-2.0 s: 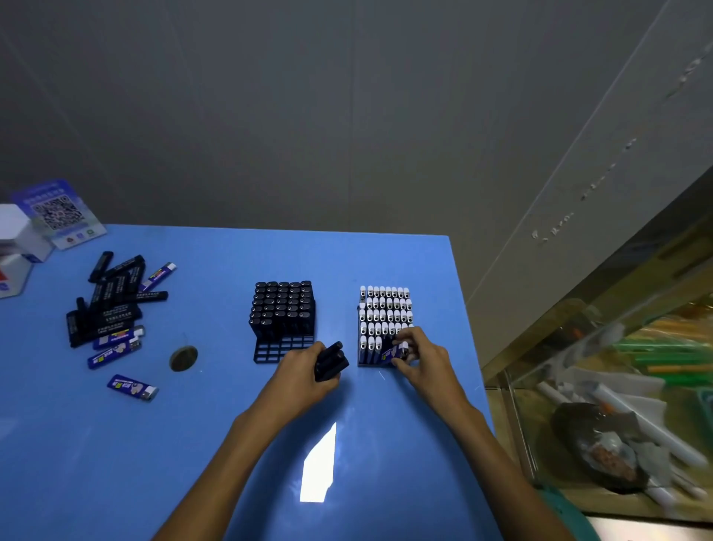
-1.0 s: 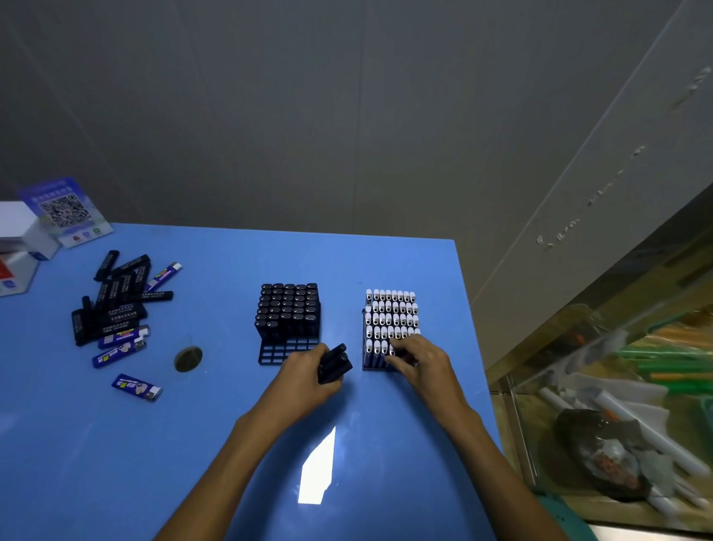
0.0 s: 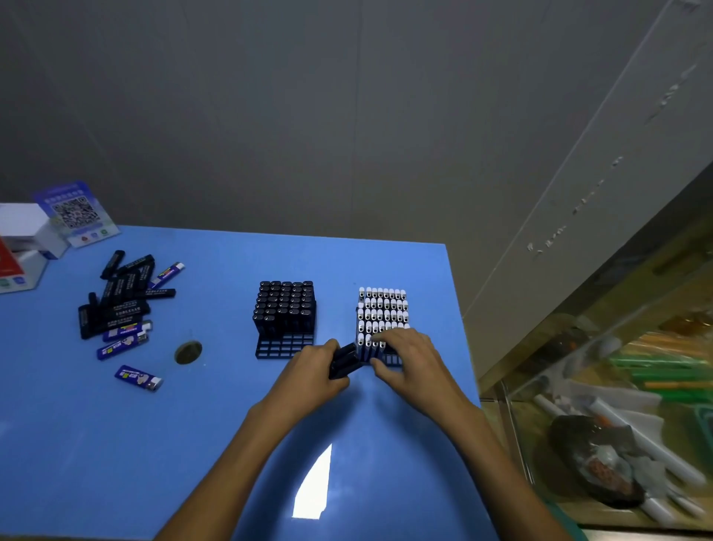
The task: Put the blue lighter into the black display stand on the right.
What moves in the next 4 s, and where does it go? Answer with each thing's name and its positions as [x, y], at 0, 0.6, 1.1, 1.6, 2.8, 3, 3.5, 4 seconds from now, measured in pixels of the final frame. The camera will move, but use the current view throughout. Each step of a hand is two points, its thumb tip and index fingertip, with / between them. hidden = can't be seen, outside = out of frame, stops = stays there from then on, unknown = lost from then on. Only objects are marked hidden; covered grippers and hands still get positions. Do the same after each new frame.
bunch of black lighters: [344, 360] [360, 385] [353, 382] [309, 382] [222, 349] stops
black lighter: hidden hidden [386, 351] [375, 354] [280, 328] [284, 326] [282, 323] [279, 320]
left hand: [341, 374]/[333, 365] [357, 399]/[349, 386] [349, 393]/[341, 387] [306, 395]/[297, 394] [219, 360]/[212, 354] [214, 357]/[207, 353] stops
right hand: [373, 359]/[372, 341] [376, 367]/[374, 372] [410, 346]/[409, 338] [383, 357]/[384, 346] [286, 329]/[285, 327] [283, 332]/[286, 323] [283, 325]/[283, 318] [281, 322]/[279, 316]

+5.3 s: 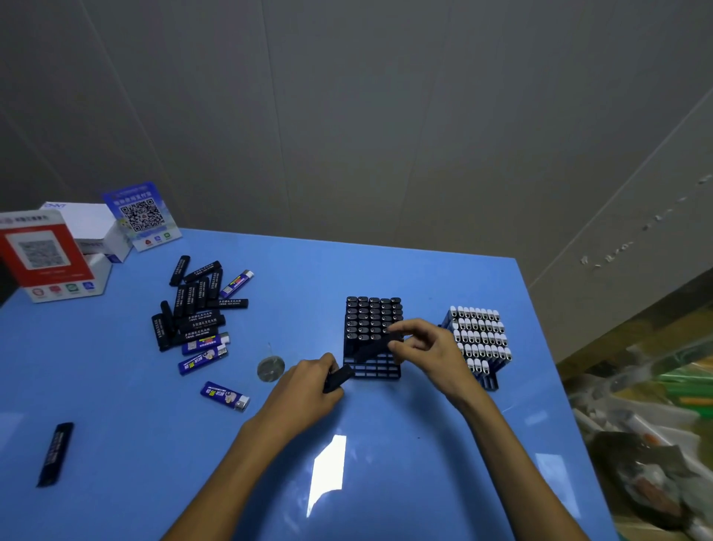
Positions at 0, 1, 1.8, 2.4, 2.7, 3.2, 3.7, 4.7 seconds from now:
black lighter: [375, 347] [394, 341] [391, 342] stops
left hand: [333, 386]/[331, 378] [332, 383]/[330, 377] [330, 380]/[327, 375] [327, 381]/[326, 376] [329, 381]/[326, 376] [329, 381]/[328, 375] [331, 380]/[330, 375] [355, 388]/[348, 380]
right hand: [391, 346]/[390, 334] [391, 345]/[387, 336] [393, 350]/[392, 337] [384, 342]/[392, 334] [385, 341]/[393, 333] [385, 342]/[393, 334] [391, 344]/[390, 334] [362, 380]/[360, 369]

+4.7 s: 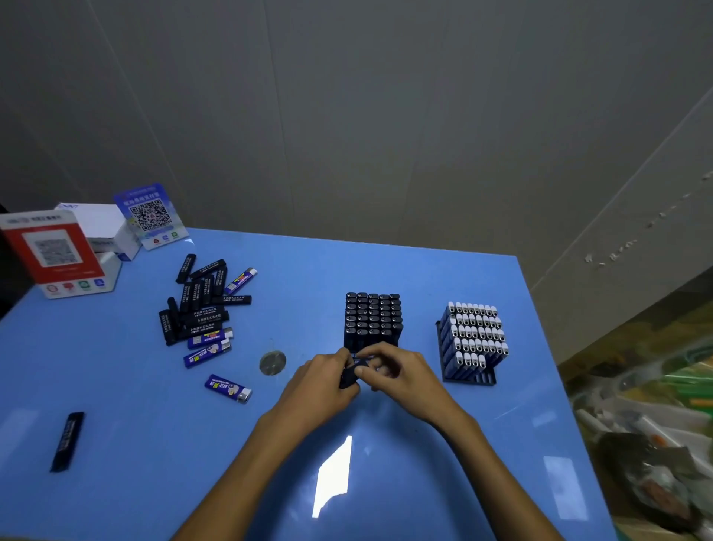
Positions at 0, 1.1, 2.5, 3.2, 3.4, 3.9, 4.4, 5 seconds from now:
bunch of black lighters: [348, 374] [336, 370] [338, 375] [334, 378] [333, 377] [331, 370] stops
black lighter: [356, 364] [391, 347] [416, 345] [412, 353] [414, 352] [408, 338] [399, 334] [398, 331]
left hand: [353, 379]/[346, 372] [342, 379]/[338, 377] [343, 385]/[340, 384] [339, 386]/[334, 387] [338, 386]/[332, 386] [336, 378]/[330, 380] [337, 373]/[332, 374] [339, 376]/[333, 375]
right hand: [358, 371]/[357, 361] [401, 363]/[403, 356] [416, 335]/[395, 340] [402, 360]/[403, 354] [403, 361]/[405, 352] [406, 341]/[405, 335] [400, 339]/[399, 329] [402, 342]/[401, 326]

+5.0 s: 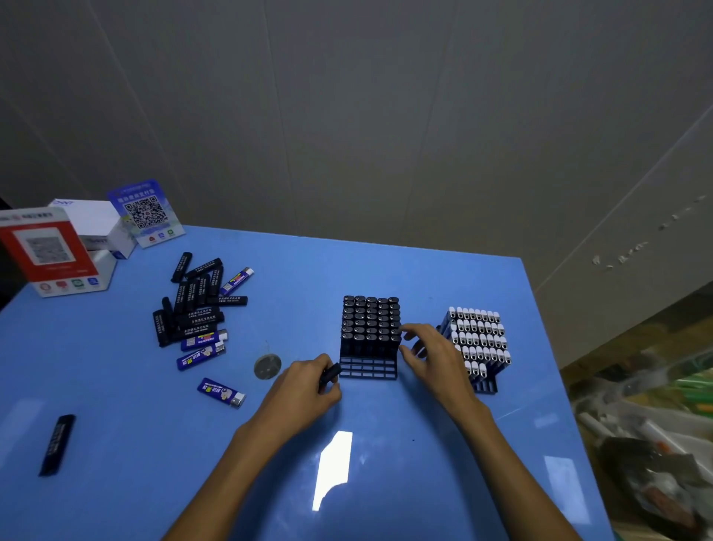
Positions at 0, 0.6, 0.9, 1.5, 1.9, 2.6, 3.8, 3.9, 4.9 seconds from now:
bunch of black lighters: [329, 375] [342, 388] [345, 396] hidden hidden hidden hidden hidden hidden
black lighter: hidden [347, 381] [351, 393] [379, 355] [375, 358] [369, 355] [349, 347] stops
black lighter: hidden hidden hidden [315, 389] [312, 382] [308, 376] [295, 370] stops
left hand: [333, 384]/[328, 383] [347, 400]/[342, 399] [357, 409]/[344, 402] [317, 398]/[323, 396] [320, 378]/[322, 384] [317, 373]/[308, 385] [303, 362]/[302, 367] [303, 362]/[303, 366] [302, 371]/[301, 377]
right hand: [400, 349]/[399, 332] [345, 385]/[350, 378] [355, 388]/[365, 384] [385, 370]/[376, 368] [373, 378]/[372, 371] [360, 355]/[357, 344] [356, 349]/[354, 339] [357, 349]/[355, 339] [352, 351]/[349, 343]

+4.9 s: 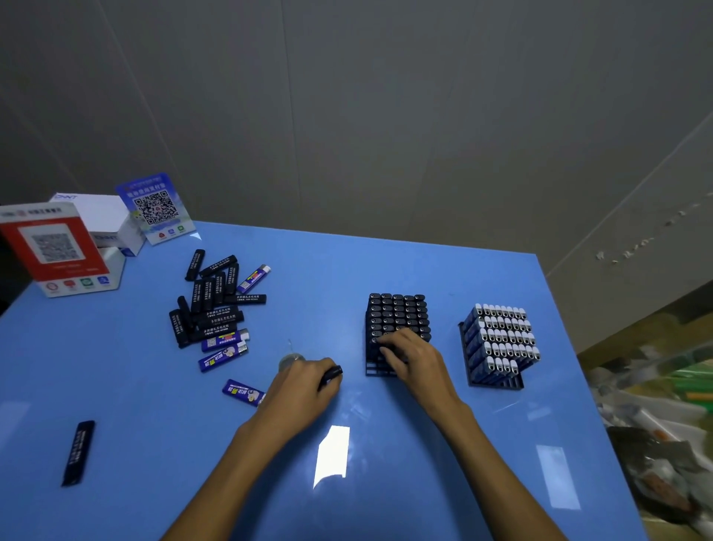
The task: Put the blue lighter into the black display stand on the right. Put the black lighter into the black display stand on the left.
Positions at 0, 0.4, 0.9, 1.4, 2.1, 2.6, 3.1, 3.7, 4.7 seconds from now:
black lighter: [330, 375] [338, 373] [367, 378] [402, 357] [391, 345] stops
left hand: [337, 371]/[334, 377] [340, 375]/[339, 377] [361, 387]/[364, 381] [350, 376]/[344, 351] [351, 374]/[344, 349] [351, 372]/[345, 348] [351, 371]/[342, 341] [257, 400]/[244, 360] [214, 391]/[210, 379]
right hand: [383, 350]/[380, 341] [377, 360]/[377, 355] [386, 373]/[388, 367] [409, 359]/[409, 349] [395, 349]/[392, 339] [390, 351]/[390, 345] [412, 352]/[418, 324] [317, 376]/[324, 338] [273, 371]/[289, 347]

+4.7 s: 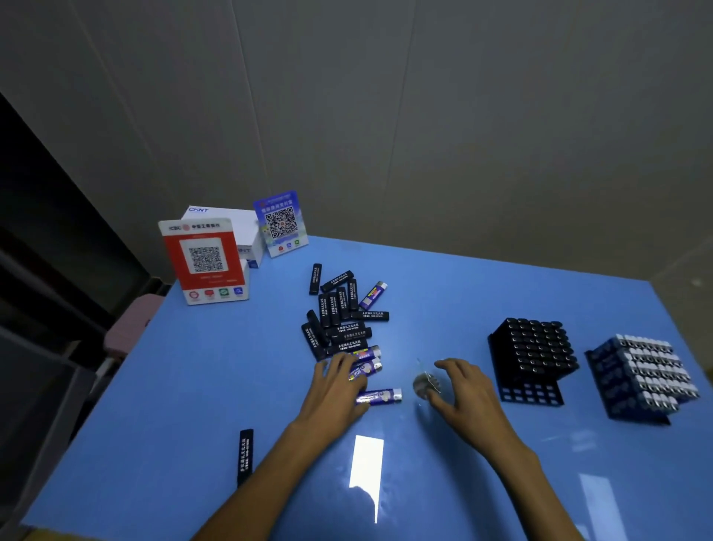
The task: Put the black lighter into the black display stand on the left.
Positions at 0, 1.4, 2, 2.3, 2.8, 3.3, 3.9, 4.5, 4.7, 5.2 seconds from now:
bunch of blue and black lighters: [358, 351] [371, 367] [358, 377] [382, 394] [528, 490] outside [697, 467] [655, 419] [656, 419] [653, 428]
blue lighter with white top: [379, 396] [375, 379] [363, 386] [388, 403] [514, 485] outside [675, 470] [666, 417] [683, 420] [686, 418]
left hand: [363, 407]/[357, 395] [353, 373]/[358, 350] [345, 387]/[343, 368] [368, 401]/[366, 381] [504, 495]/[505, 467] outside [679, 478]/[672, 449] [648, 433]/[643, 414] [649, 433]/[641, 414] [650, 443]/[634, 420]
right hand: [427, 392]/[435, 368] [413, 382]/[419, 359] [418, 413]/[426, 390] [447, 437]/[461, 408] outside/[600, 506] outside outside outside outside outside

